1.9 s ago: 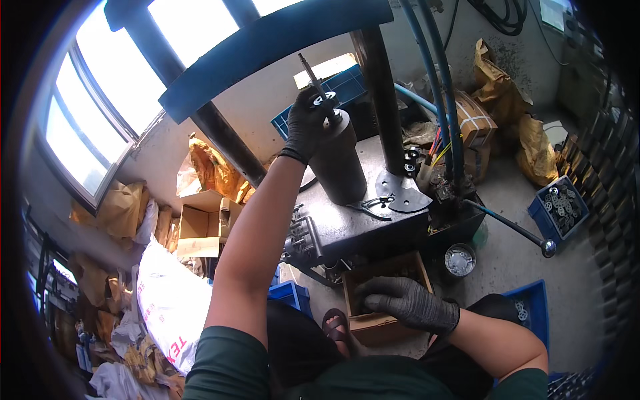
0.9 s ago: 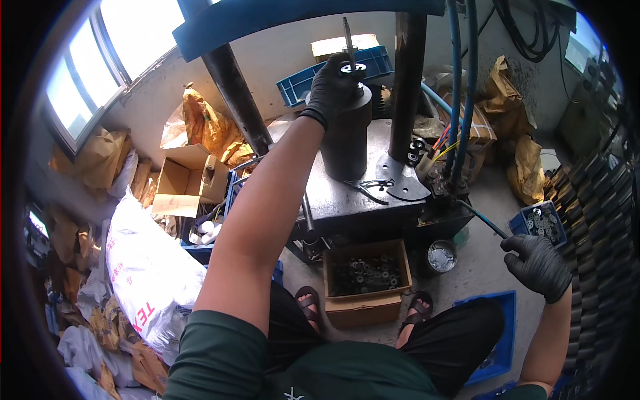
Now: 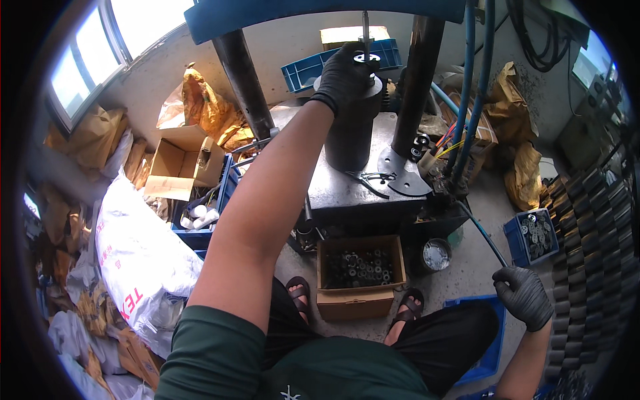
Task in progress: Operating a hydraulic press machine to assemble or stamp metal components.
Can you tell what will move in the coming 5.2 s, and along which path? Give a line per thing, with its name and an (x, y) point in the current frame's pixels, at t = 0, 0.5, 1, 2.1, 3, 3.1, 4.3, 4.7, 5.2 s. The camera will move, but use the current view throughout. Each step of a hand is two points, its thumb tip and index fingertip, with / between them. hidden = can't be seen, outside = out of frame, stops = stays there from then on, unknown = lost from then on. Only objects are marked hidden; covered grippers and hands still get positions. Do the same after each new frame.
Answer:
press lever with ball knob: (484, 237) (508, 190) (484, 241) (485, 237) (505, 173) (506, 173) (502, 228) stops
metal rotor with shaft: (367, 61) (365, 61) (368, 62) (370, 62) (371, 62) (371, 61) (392, 269) (375, 249) (361, 234)
left hand: (381, 66)/(364, 51) (380, 66)/(372, 61) (381, 66)/(370, 60) (383, 65)/(371, 59) (384, 70)/(374, 57) (384, 70)/(375, 55) (379, 265)/(396, 247) (377, 250)/(382, 229) (358, 237)/(363, 218)
right hand: (502, 285)/(500, 278) (546, 138)/(546, 129) (495, 295)/(490, 286) (506, 282)/(498, 273) (532, 112)/(531, 102) (532, 111)/(531, 101) (412, 235)/(384, 242) (400, 226)/(384, 225) (384, 243)/(378, 235)

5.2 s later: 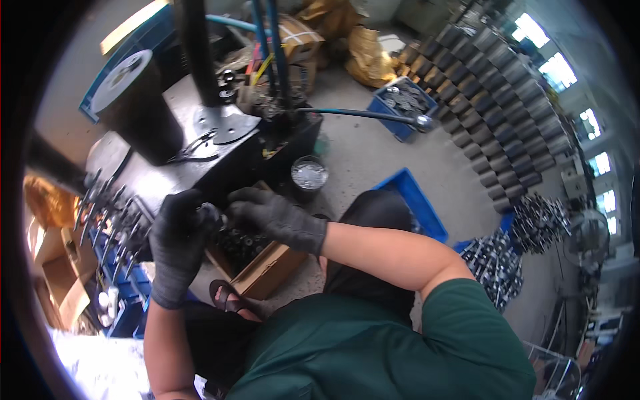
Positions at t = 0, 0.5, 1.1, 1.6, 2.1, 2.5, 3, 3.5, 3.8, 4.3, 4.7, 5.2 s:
metal rotor with shaft: (208, 216) (237, 213) (353, 172) (517, 251) (510, 288) (501, 278) hidden hidden hidden hidden hidden hidden
left hand: (208, 220)/(198, 199) (235, 232)/(239, 211) (232, 228)/(244, 212) (217, 227)/(225, 216) (226, 232)/(233, 213) (223, 239)/(229, 221) (197, 232)/(192, 210) (99, 225)/(104, 213) (91, 213)/(94, 202) (91, 201)/(95, 193) stops
right hand: (235, 208)/(229, 202) (239, 219)/(234, 193) (359, 177)/(353, 161) (514, 249)/(519, 244) (519, 274)/(522, 275) (509, 270)/(517, 272) (516, 206)/(519, 206) (305, 188)/(291, 176) (292, 213)/(284, 209) (284, 230)/(278, 220) (260, 240)/(248, 226) (265, 240)/(264, 225)

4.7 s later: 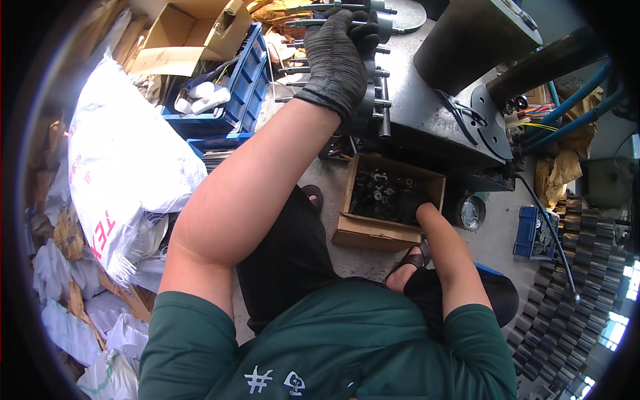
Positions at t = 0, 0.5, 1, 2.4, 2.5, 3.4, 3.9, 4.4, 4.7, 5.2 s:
metal rotor with shaft: (381, 28) (381, 28) (381, 28) (381, 27) (382, 26) (463, 152) (442, 110) (440, 103) stops
small metal bearing: hidden hidden hidden hidden hidden hidden hidden (542, 37) (521, 18) (528, 18)
left hand: (347, 14)/(352, 12) (345, 15)/(354, 15) (347, 17)/(351, 14) (347, 19)/(351, 14) (345, 18)/(353, 13) (481, 127)/(478, 123) (457, 109)/(446, 103) (443, 98)/(437, 96) (448, 97)/(440, 94) (445, 108)/(436, 106)
right hand: (388, 206)/(390, 184) (385, 206)/(393, 193) (386, 208)/(393, 200) (390, 210)/(393, 201) (393, 210)/(395, 200) (499, 141)/(503, 138) (512, 154)/(509, 144) (536, 44)/(537, 37) (516, 15)/(518, 14) (538, 63)/(538, 59)

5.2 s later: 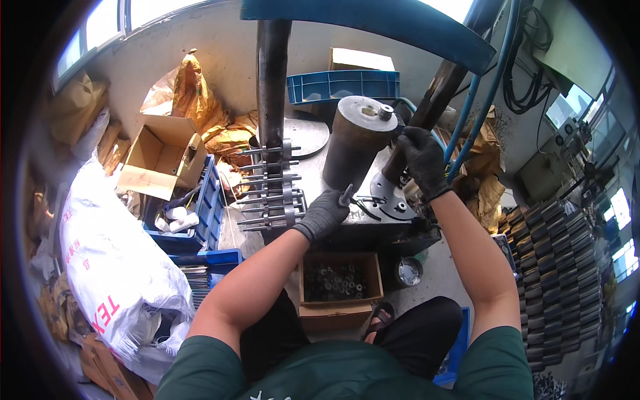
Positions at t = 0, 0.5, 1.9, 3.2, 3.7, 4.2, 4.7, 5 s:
press lever with ball knob: (480, 251) (480, 251) (480, 251) (461, 254) (460, 253) (479, 220) (460, 258) (460, 251)
metal rotor with shaft: (342, 203) (334, 208) (382, 93) stops
left hand: (349, 202)/(344, 203) (338, 218)/(335, 203) (396, 96)/(389, 82) (392, 101)/(382, 81) (393, 99)/(383, 81) (397, 97)/(387, 89) stops
right hand: (399, 140)/(401, 136) (378, 274)/(380, 267) (413, 279)/(406, 265) (482, 291)/(478, 287) (481, 294)/(476, 287) (519, 189)/(519, 182) (475, 299)/(471, 290) (480, 289)/(475, 278)

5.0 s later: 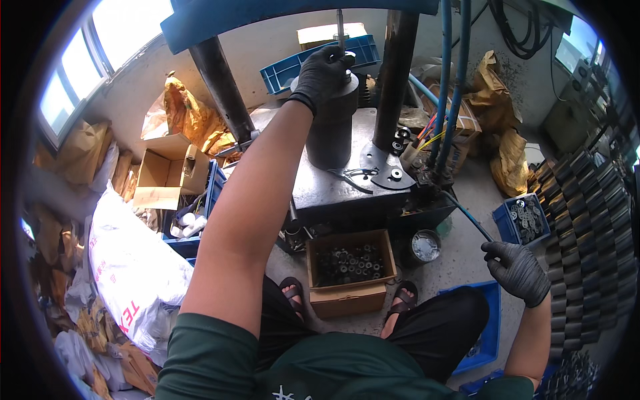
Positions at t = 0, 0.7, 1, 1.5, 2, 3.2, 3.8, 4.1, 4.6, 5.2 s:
press lever with ball knob: (471, 218) (471, 220) (471, 220) (485, 199) (486, 163) (489, 217) stops
metal rotor with shaft: (342, 58) (343, 58) (342, 60) (343, 60) (342, 45) (367, 260) (340, 222) (352, 234) (382, 230) (538, 375)
left hand: (357, 59)/(348, 56) (355, 60)/(346, 56) (356, 60)/(347, 56) (355, 62)/(346, 54) (353, 69)/(342, 54) (368, 254)/(378, 236) (345, 219)/(342, 202) (353, 234)/(352, 216) (382, 239)/(381, 213) (373, 212)/(377, 190)
right hand: (492, 264)/(487, 251) (492, 266)/(487, 258) (491, 267)/(487, 258) (524, 175)/(524, 164) (501, 91)/(510, 80) (381, 218)/(355, 229) (410, 224)/(391, 225) (370, 229)/(367, 219) (385, 239)/(370, 235) (550, 377)/(549, 368)

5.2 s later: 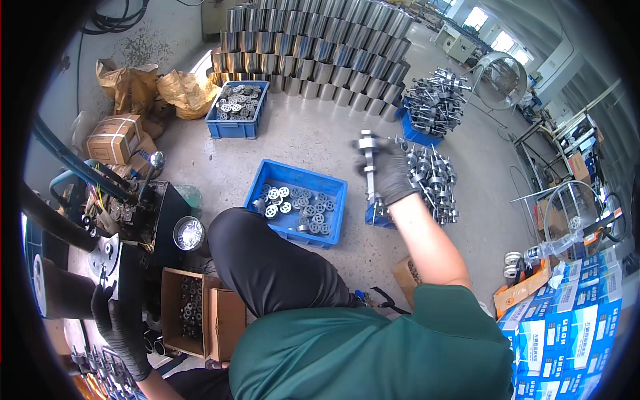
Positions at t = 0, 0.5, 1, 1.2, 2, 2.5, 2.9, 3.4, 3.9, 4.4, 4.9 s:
metal rotor with shaft: (368, 152) (456, 184) hidden hidden hidden hidden hidden hidden hidden hidden hidden
metal rotor with shaft: (78, 361) (78, 361) (78, 361) (78, 361) (78, 361) (77, 360) (83, 365) (103, 331) (105, 325) (102, 308) (100, 308)
small metal bearing: (108, 247) (108, 247) (108, 247) (108, 247) (108, 247) (108, 247) (108, 247) (110, 248) (92, 235) hidden hidden
left hand: (113, 302)/(103, 287) (118, 303)/(107, 286) (127, 322)/(112, 306) (128, 320)/(113, 307) (90, 378)/(89, 373) (83, 366)/(79, 364) (75, 355)/(73, 349) (93, 322)/(91, 312) (93, 311)/(97, 307) (104, 304)/(98, 298) (99, 306)/(98, 304)
right hand: (380, 138)/(369, 136) (459, 173)/(457, 177) (426, 157)/(426, 158) (403, 138)/(402, 140) (191, 199)/(187, 192) (179, 284)/(175, 283) (155, 277)/(151, 282) (117, 248)/(110, 245) (94, 238)/(94, 229) unknown

